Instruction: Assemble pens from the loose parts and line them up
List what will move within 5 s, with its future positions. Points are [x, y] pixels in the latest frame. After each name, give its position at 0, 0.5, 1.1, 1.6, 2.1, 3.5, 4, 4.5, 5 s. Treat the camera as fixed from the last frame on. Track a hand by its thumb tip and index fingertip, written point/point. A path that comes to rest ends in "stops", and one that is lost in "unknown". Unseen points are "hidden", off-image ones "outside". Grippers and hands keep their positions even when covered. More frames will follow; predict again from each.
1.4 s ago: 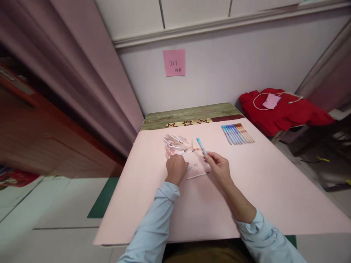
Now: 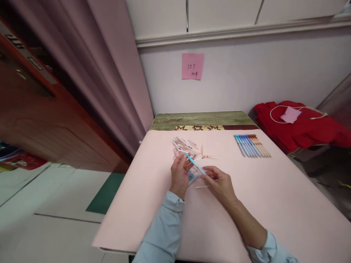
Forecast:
light blue pen: [196, 165] [198, 163] [232, 138] [235, 139] [235, 140] [241, 147] stops
translucent pale blue pen barrel: [193, 180] [193, 180] [193, 180] [193, 180] [193, 180] [193, 180] [193, 180] [193, 182] [207, 167]
left hand: [187, 155]/[186, 155] [190, 156]/[189, 157] [166, 165]/[165, 166] [167, 165]/[166, 167] [168, 166]/[167, 168] [172, 165]/[171, 166] [189, 178]/[187, 177] [184, 179]/[186, 176] [175, 166]/[172, 165]
right hand: [202, 175]/[203, 171] [205, 173]/[205, 172] [235, 149]/[236, 150] [238, 147]/[239, 149] [236, 148]/[238, 149] [212, 166]/[211, 167] [202, 174]/[199, 173] [199, 179]/[196, 178] [212, 166]/[209, 163]

